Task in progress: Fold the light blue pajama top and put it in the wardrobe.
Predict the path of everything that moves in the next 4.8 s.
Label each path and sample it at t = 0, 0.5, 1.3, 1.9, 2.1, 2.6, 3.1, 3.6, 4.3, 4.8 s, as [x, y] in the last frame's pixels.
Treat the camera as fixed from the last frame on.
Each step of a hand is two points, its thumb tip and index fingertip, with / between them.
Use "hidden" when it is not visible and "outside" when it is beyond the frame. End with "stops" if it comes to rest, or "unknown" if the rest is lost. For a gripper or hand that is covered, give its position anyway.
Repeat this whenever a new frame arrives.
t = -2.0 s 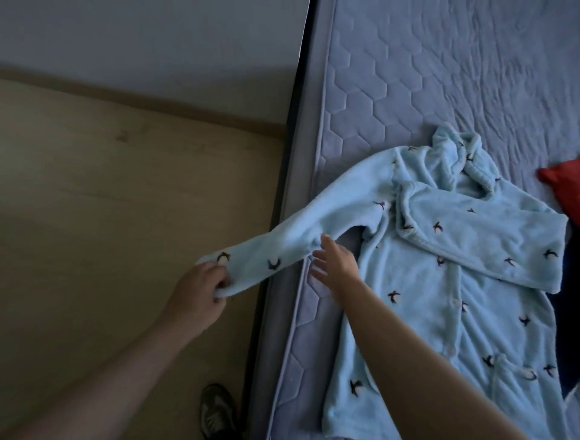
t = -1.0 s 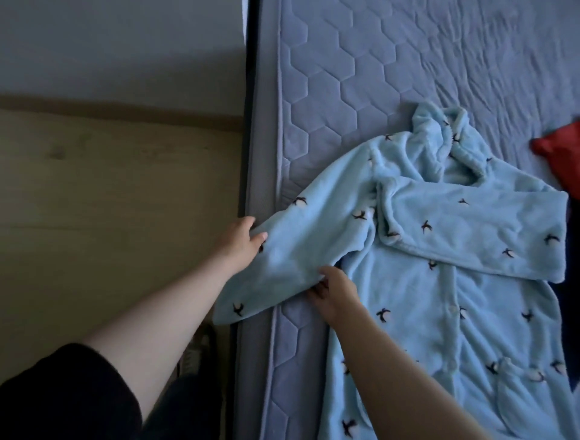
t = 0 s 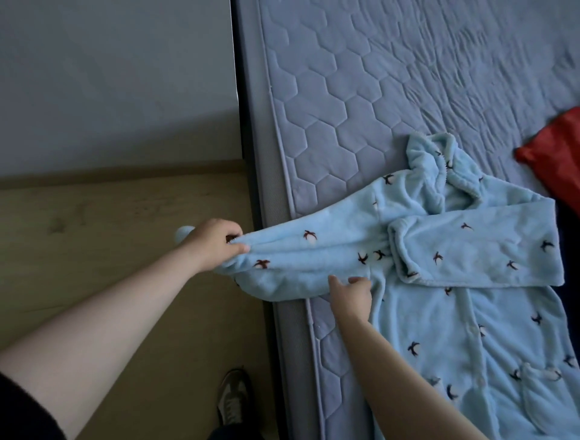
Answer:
light blue pajama top: [462, 295] [465, 289] [441, 286] [447, 306] [449, 318] [479, 351] outside outside [552, 291] [499, 286]
left hand: [250, 244]/[234, 249] [275, 260]/[258, 244] [180, 273]/[141, 276] [168, 292]/[168, 284] [163, 287]/[163, 281] [167, 259]/[175, 257] [191, 218]/[200, 201] outside outside [481, 225]/[478, 221]
right hand: [335, 276]/[345, 281] [300, 235]/[293, 225] [277, 259]/[288, 239] [244, 321]/[243, 293] [188, 378]/[203, 320] [177, 359]/[200, 371] [213, 345]/[219, 375] outside outside [544, 256]/[535, 245]

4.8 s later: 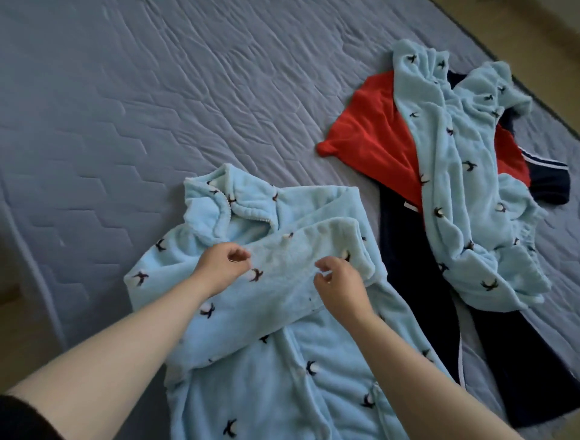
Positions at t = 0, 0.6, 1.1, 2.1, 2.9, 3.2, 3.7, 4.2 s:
light blue pajama top: [281, 327] [271, 320] [267, 314] [297, 369] [328, 437] outside [326, 426] [326, 427]
left hand: [249, 264]/[249, 259] [224, 259]/[217, 248] [220, 263]/[170, 210] [212, 325]/[198, 306] outside outside [282, 430]/[265, 410] [278, 405]/[239, 336]
right hand: [319, 272]/[316, 260] [308, 249]/[323, 218] [288, 240]/[286, 178] [352, 277]/[338, 247] [379, 419]/[392, 414] [397, 404]/[398, 413] [381, 379]/[394, 355] [336, 360]/[311, 291]

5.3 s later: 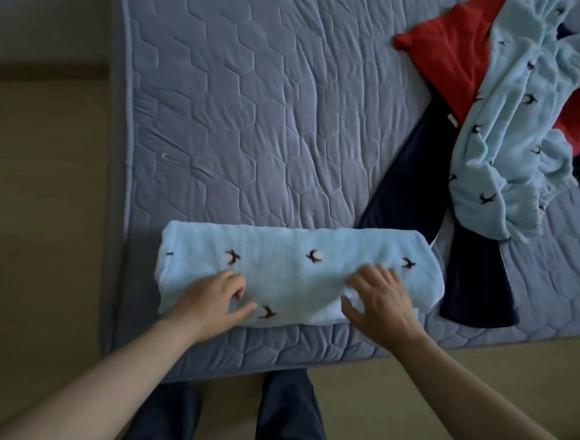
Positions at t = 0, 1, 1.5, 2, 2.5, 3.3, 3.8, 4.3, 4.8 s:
light blue pajama top: [299, 274] [294, 275] [287, 279] [273, 256] hidden hidden hidden hidden hidden
left hand: [258, 303]/[239, 296] [267, 314]/[243, 344] [278, 302]/[269, 297] [221, 251]/[218, 234] unknown
right hand: [342, 295]/[348, 283] [303, 280]/[308, 215] [293, 281]/[297, 237] [271, 234]/[298, 191] unknown

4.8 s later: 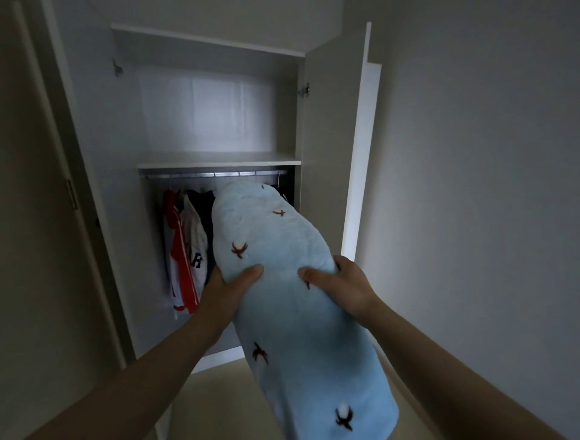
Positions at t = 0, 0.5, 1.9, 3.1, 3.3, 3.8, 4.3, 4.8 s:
light blue pajama top: [297, 313] [281, 245] [211, 163] [193, 166] [193, 161] [191, 158] [186, 155] [170, 148]
left hand: [263, 267]/[249, 247] [257, 208]/[249, 197] [186, 123]/[183, 124] [184, 135]/[176, 130] [190, 142]/[188, 137] [193, 155]/[182, 154] [187, 146]/[176, 147] [159, 142]/[153, 143]
right hand: [301, 268]/[313, 262] [285, 209]/[294, 207] [214, 127]/[212, 126] [198, 140]/[199, 134] [201, 146]/[199, 139] [211, 178]/[205, 150] [203, 165]/[200, 144] [176, 158]/[170, 144]

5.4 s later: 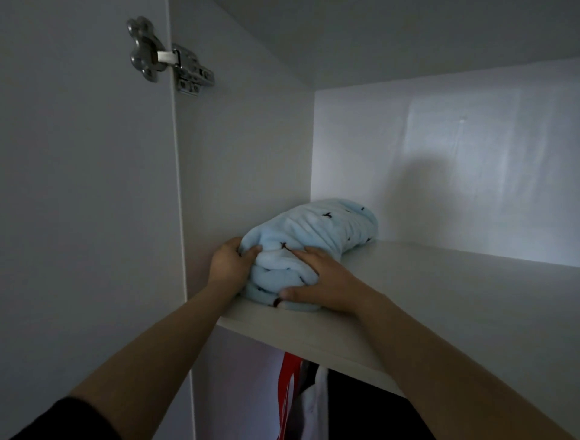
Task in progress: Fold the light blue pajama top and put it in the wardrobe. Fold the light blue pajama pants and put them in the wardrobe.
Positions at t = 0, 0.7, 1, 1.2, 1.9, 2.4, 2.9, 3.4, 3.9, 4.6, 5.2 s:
left hand: [260, 246]/[254, 248] [287, 275]/[274, 241] [292, 275]/[281, 249] [295, 282]/[289, 264] unknown
right hand: [278, 290]/[284, 251] [310, 264]/[314, 249] [341, 251]/[344, 247] [362, 259]/[363, 252] unknown

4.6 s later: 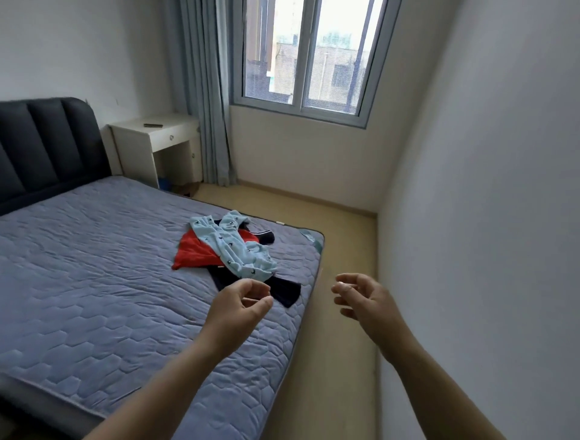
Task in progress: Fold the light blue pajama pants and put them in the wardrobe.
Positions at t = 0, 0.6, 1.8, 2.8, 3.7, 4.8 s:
light blue pajama pants: [231, 245] [231, 245] [231, 245] [231, 245] [231, 245] [247, 231]
left hand: [271, 298]/[271, 292] [318, 231]/[318, 228] [324, 185]/[325, 183] [289, 186]/[289, 184] [276, 243]/[274, 245] [265, 234]/[264, 235]
right hand: [337, 283]/[334, 279] [360, 213]/[357, 212] [342, 175]/[341, 176] [291, 177]/[288, 179] [276, 232]/[272, 234] [268, 217]/[264, 217]

